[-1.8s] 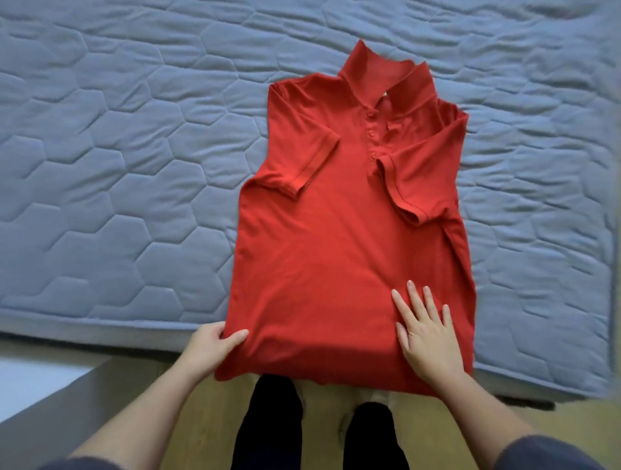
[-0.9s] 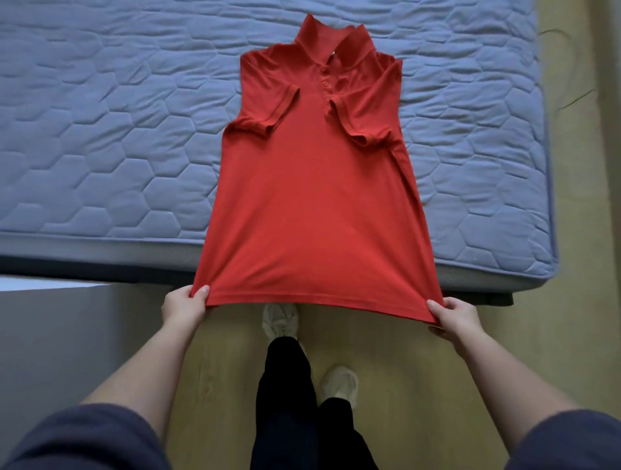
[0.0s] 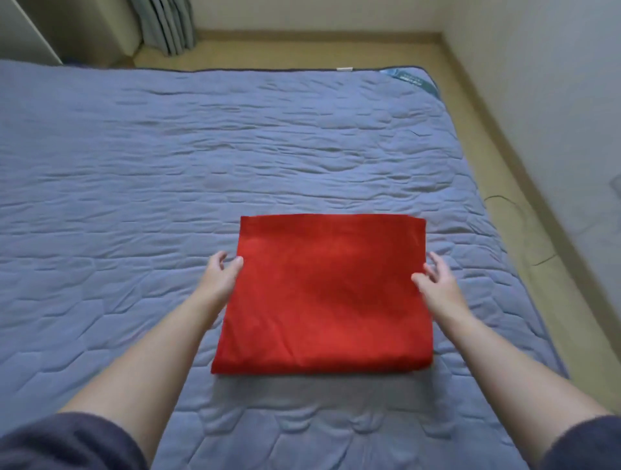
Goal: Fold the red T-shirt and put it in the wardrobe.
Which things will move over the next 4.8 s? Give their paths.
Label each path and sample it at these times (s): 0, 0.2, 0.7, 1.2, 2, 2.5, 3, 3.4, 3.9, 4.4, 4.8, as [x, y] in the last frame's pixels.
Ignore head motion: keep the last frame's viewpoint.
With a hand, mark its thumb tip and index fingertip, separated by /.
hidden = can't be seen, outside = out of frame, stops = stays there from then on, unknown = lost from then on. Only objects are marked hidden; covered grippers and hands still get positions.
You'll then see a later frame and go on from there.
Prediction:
red polo T-shirt: [328, 293] [327, 302] [320, 312] [319, 319] [322, 424] [319, 400] [322, 391] [323, 386] [326, 387] [317, 395] [316, 393]
left hand: [240, 258]/[229, 250] [250, 332]/[224, 324] [211, 379]/[212, 390] [220, 371]/[221, 382] [224, 391]/[213, 408] [213, 312]/[219, 322] [313, 357]/[306, 326] [306, 337]/[298, 303] [298, 335]/[287, 306] [259, 419]/[239, 390] [261, 463]/[248, 421]
right hand: [412, 276]/[426, 254] [368, 364]/[370, 316] [387, 364]/[370, 336] [413, 372]/[420, 369] [421, 410]/[418, 414] [423, 325]/[421, 328] [330, 357]/[333, 327] [332, 337]/[333, 308] [335, 324]/[328, 300] [330, 367]/[328, 335] [340, 450]/[334, 410]

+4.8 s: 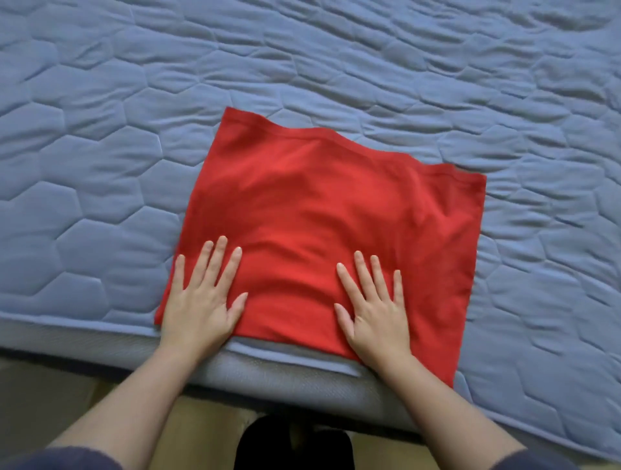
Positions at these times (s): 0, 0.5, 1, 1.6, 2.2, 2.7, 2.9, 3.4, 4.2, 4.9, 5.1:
red polo T-shirt: [325, 242] [330, 245] [316, 249] [349, 215] outside [352, 242] [351, 244] [359, 235] [348, 231] [343, 235] [340, 236]
left hand: [242, 293]/[235, 249] [197, 331]/[156, 310] [337, 321]/[334, 325] [334, 321]/[331, 296] [218, 1]/outside [226, 253]/[217, 245] [271, 204]/[247, 195] [266, 156]/[265, 149] [323, 215]/[327, 174] [245, 260]/[233, 256] [307, 281]/[303, 274]
right hand: [337, 306]/[341, 266] [402, 317]/[405, 278] [333, 179]/[346, 146] [409, 108]/[406, 111] outside [440, 310]/[446, 305] [432, 249]/[437, 252] [461, 226]/[477, 224] [351, 235]/[360, 196] [358, 212]/[358, 161] [333, 185]/[343, 171]

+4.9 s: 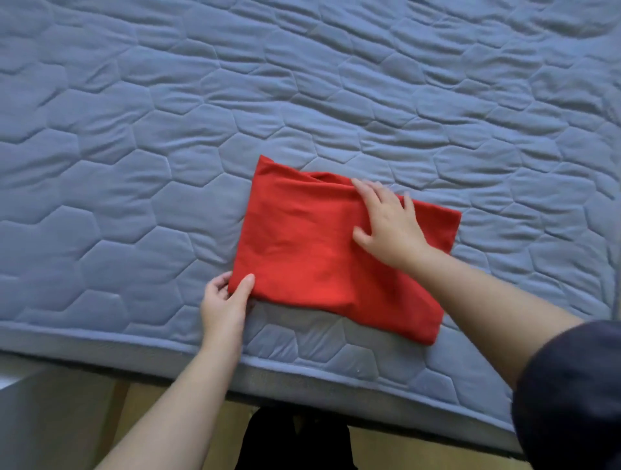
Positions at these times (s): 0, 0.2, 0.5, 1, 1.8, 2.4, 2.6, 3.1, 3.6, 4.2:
red polo T-shirt: [342, 250] [339, 250] [337, 239] [361, 2] [331, 236] [315, 225] [314, 228] [320, 225] hidden hidden
left hand: [251, 274]/[240, 270] [308, 293]/[304, 286] [305, 261]/[307, 257] [267, 23]/[274, 54] [278, 224]/[283, 212] [264, 201]/[241, 169] [297, 227]/[288, 187] [281, 221]/[278, 223] unknown
right hand: [355, 228]/[356, 179] [332, 201]/[343, 186] [356, 181]/[358, 181] [439, 98]/[442, 78] [371, 234]/[370, 220] [360, 209]/[383, 171] [317, 230]/[323, 192] [360, 219]/[361, 224] unknown

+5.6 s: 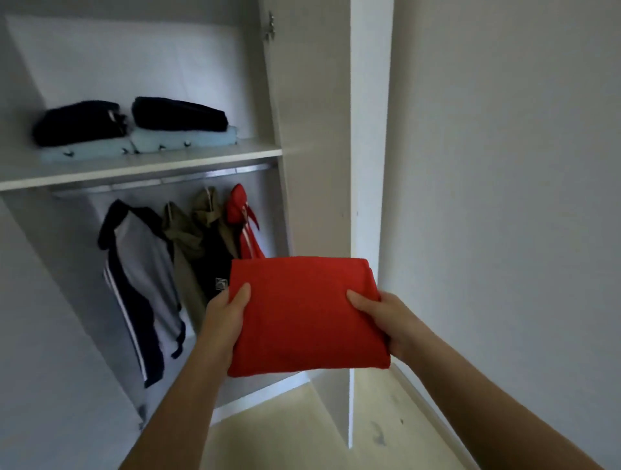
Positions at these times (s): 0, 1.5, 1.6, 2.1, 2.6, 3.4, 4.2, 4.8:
red polo T-shirt: [306, 315] [92, 178] [92, 176] [82, 171] [78, 147] [83, 171] stops
left hand: [247, 280]/[252, 278] [51, 145]/[42, 141] [70, 155]/[69, 152] [57, 172]/[67, 155] [22, 126]/[29, 121] [45, 145]/[53, 138] [53, 157]/[50, 153] [96, 149]/[76, 121]
right hand: [346, 288]/[345, 294] [104, 145]/[108, 129] [82, 150]/[83, 144] [89, 172]/[66, 148] [68, 119]/[65, 116] [70, 144]/[78, 148] [73, 154]/[73, 153] [146, 139]/[138, 107]

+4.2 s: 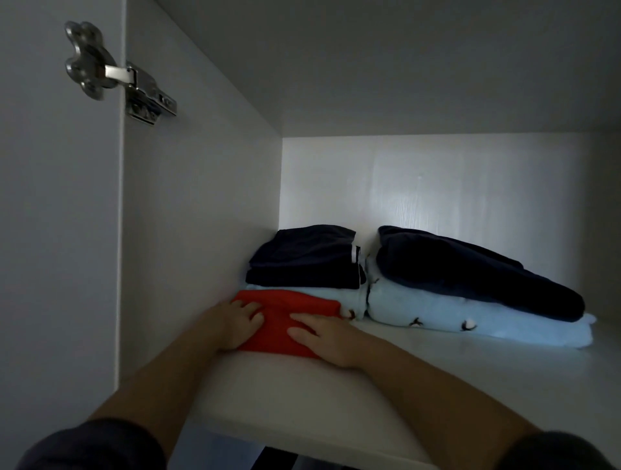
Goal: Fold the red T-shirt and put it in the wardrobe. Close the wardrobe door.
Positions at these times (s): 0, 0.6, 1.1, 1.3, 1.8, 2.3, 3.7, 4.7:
red polo T-shirt: [283, 323] [282, 329] [282, 329] [282, 329] [267, 323] [272, 318] [272, 318] hidden
white wardrobe door with black knob: [53, 262] [53, 262] [53, 262] [53, 262] [53, 262] [53, 262] [34, 426] outside
left hand: [260, 313]/[260, 300] [319, 304]/[310, 257] [327, 279]/[317, 230] [324, 287]/[331, 252] [340, 319]/[314, 295] [335, 364]/[322, 327] unknown
right hand: [289, 327]/[288, 314] [400, 304]/[409, 250] [419, 291]/[429, 237] [419, 290]/[417, 246] [405, 318]/[407, 274] [384, 388]/[382, 346] unknown

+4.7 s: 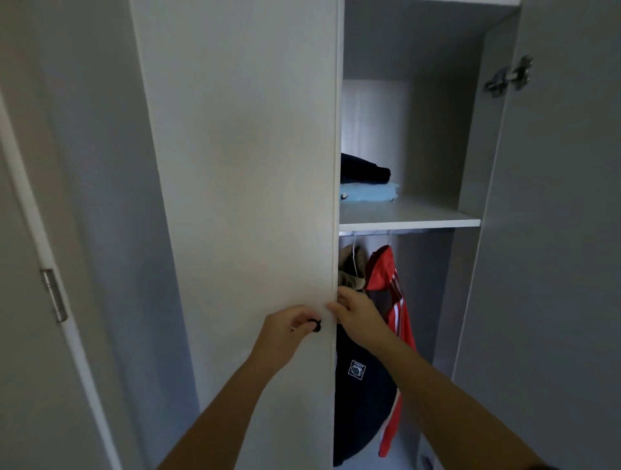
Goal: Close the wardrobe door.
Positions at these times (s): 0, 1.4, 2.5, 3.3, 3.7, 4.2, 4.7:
white wardrobe door with black knob: [257, 252] [263, 229] [263, 229] [268, 229] [251, 227] stops
white wardrobe door with black knob: [548, 262] [548, 262] outside [459, 237] [432, 230] [419, 228] [420, 225]
left hand: [312, 326]/[320, 321] [399, 296]/[408, 295] outside [376, 272]/[378, 264] [331, 274]/[333, 267] [327, 277]/[329, 277] [328, 278]/[331, 277]
right hand: [331, 306]/[323, 299] [482, 322]/[475, 324] outside [422, 322]/[418, 323] [379, 298]/[375, 300] [363, 282]/[356, 283] [360, 275]/[353, 276]

